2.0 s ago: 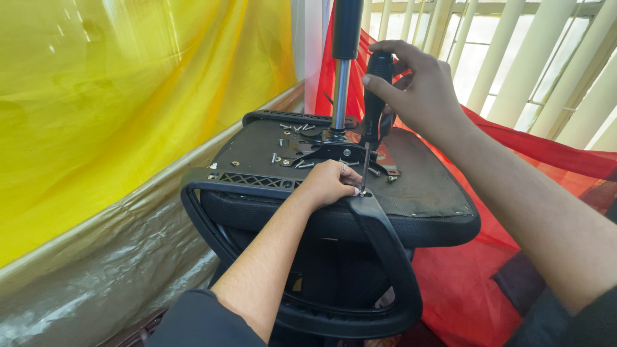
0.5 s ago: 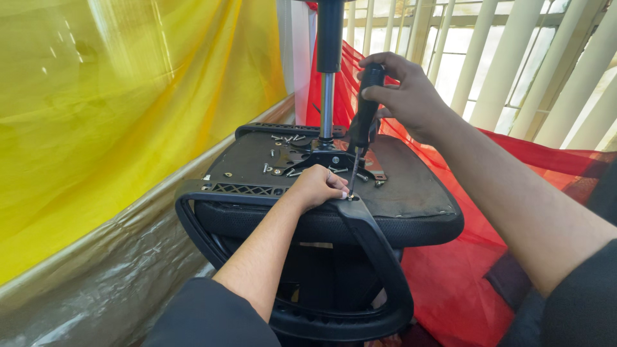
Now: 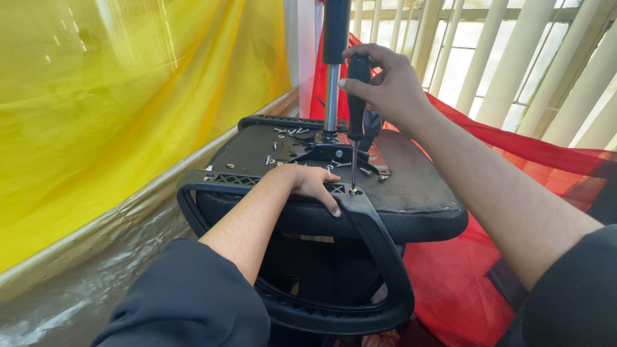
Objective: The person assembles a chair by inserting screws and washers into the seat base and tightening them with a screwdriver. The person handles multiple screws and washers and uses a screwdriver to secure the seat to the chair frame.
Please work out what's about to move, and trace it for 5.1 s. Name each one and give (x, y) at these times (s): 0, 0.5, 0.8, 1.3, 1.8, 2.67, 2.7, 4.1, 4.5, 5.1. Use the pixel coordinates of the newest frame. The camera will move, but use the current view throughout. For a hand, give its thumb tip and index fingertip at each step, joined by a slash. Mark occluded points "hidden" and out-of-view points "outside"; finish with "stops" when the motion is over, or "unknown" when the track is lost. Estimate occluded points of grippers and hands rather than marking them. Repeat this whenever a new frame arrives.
black-handled screwdriver: (357, 114) (356, 111) (362, 110) (358, 110) (352, 111) (356, 110) (356, 109) (371, 112) (363, 111) (356, 113)
left hand: (332, 214)/(336, 179) (338, 218)/(327, 182) (339, 218)/(329, 182) (339, 218)/(327, 177) (354, 214)/(327, 181) (354, 212)/(330, 179) (354, 212)/(330, 179) (359, 163)/(359, 161) stops
right hand: (346, 89)/(347, 58) (352, 81)/(352, 52) (352, 81)/(364, 51) (357, 79)/(359, 45) (349, 81)/(343, 47) (353, 82)/(362, 42) (352, 82)/(362, 38) (361, 78)/(387, 58) (364, 80)/(356, 52) (342, 87)/(360, 61)

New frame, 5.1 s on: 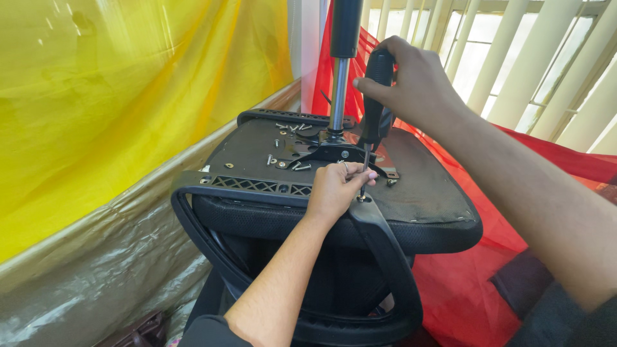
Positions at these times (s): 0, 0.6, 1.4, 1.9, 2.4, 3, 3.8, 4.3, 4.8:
black-handled screwdriver: (372, 116) (380, 115) (385, 114) (373, 116) (391, 121) (390, 117) (383, 117) (371, 115) (375, 115)
right hand: (359, 87)/(380, 57) (368, 88)/(393, 53) (375, 84)/(412, 46) (384, 94)/(377, 43) (398, 100)/(414, 58) (387, 98)/(409, 56) (370, 75)/(402, 48) (369, 80)/(371, 47) (366, 86)/(388, 52)

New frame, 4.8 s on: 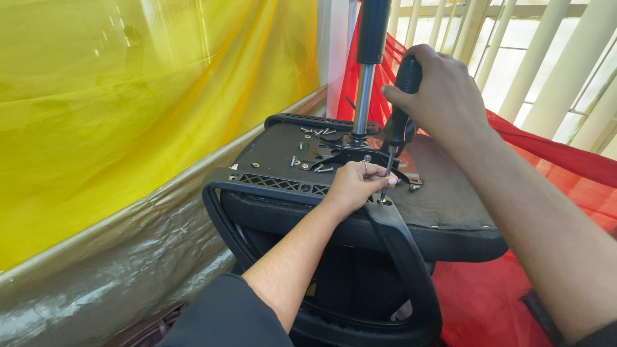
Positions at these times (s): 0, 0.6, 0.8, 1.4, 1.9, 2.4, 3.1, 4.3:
black-handled screwdriver: (398, 120) (407, 123) (409, 125) (407, 125) (399, 122) (401, 123) (409, 128) (398, 134)
right hand: (390, 94)/(412, 62) (403, 83)/(416, 62) (422, 86)/(415, 66) (404, 94)/(419, 72) (386, 91)/(406, 57) (400, 105)/(406, 59) (414, 104)/(429, 68) (375, 97)/(387, 63)

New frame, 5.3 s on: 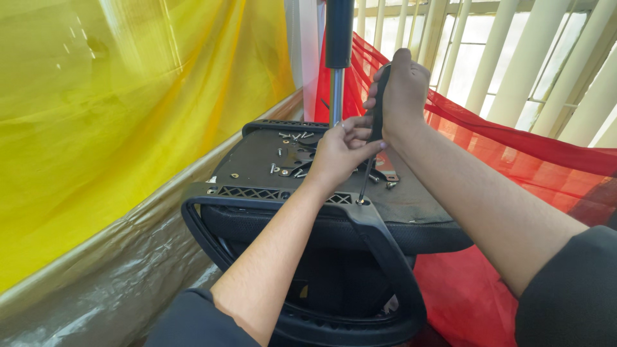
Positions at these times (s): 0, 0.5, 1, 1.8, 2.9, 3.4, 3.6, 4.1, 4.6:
black-handled screwdriver: (377, 127) (374, 124) (375, 122) (362, 123) (377, 122) (376, 125) (384, 124) (359, 122) (367, 122)
left hand: (383, 145)/(376, 121) (379, 133)/(382, 122) (388, 131)/(368, 123) (378, 131)/(358, 133) (388, 137)/(373, 130) (385, 135)/(387, 125) (398, 143)/(376, 123) (371, 136)/(351, 125) (376, 140)/(368, 122)
right hand: (402, 54)/(381, 77) (376, 96)/(368, 53) (356, 90)/(381, 60) (344, 104)/(358, 60) (367, 96)/(385, 59) (370, 104)/(378, 67) (370, 98)/(398, 69) (354, 104)/(348, 64) (354, 100)/(379, 59)

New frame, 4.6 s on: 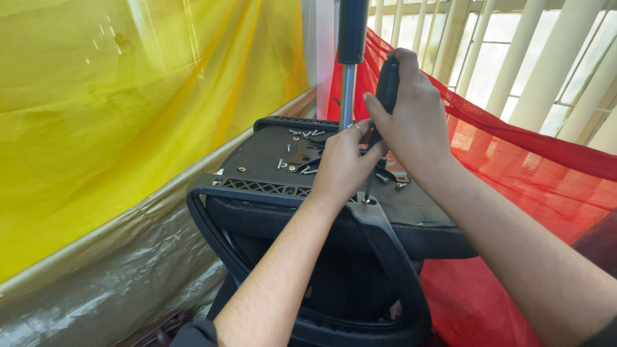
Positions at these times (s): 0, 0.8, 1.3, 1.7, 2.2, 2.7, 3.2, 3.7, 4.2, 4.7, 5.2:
black-handled screwdriver: (379, 122) (385, 130) (400, 133) (399, 136) (393, 134) (389, 133) (384, 132) (381, 129) (376, 126) stops
left hand: (388, 142)/(381, 122) (399, 150)/(385, 134) (377, 180)/(374, 166) (385, 186)/(382, 177) (380, 184)/(380, 176) (378, 183)/(383, 178) (379, 183)/(384, 181) (377, 182)/(383, 179) (375, 181)/(382, 179) (374, 181)/(381, 180) (373, 185)/(380, 181)
right hand: (366, 99)/(395, 57) (364, 109)/(403, 68) (400, 124)/(413, 64) (393, 122)/(427, 82) (391, 119)/(400, 70) (374, 110)/(409, 73) (381, 116)/(390, 72) (367, 104)/(396, 66) (371, 112)/(375, 62) (365, 103)/(384, 57) (366, 100)/(394, 61)

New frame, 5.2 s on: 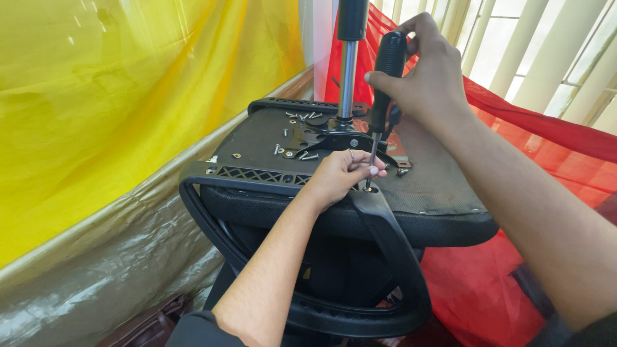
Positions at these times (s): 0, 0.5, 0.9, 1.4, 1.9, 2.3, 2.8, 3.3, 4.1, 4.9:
left hand: (376, 170)/(383, 165) (375, 170)/(383, 166) (380, 168)/(383, 161) (376, 167)/(374, 165) (376, 162)/(376, 158) (374, 161)/(375, 159) (373, 160)/(377, 160) (373, 158)/(376, 157) stops
right hand: (369, 77)/(401, 31) (375, 85)/(387, 22) (371, 74)/(411, 28) (372, 74)/(372, 28) (359, 78)/(391, 43) (374, 78)/(370, 35) (374, 69)/(389, 35) (356, 60)/(384, 29) (375, 58)/(397, 34) (357, 63)/(380, 35)

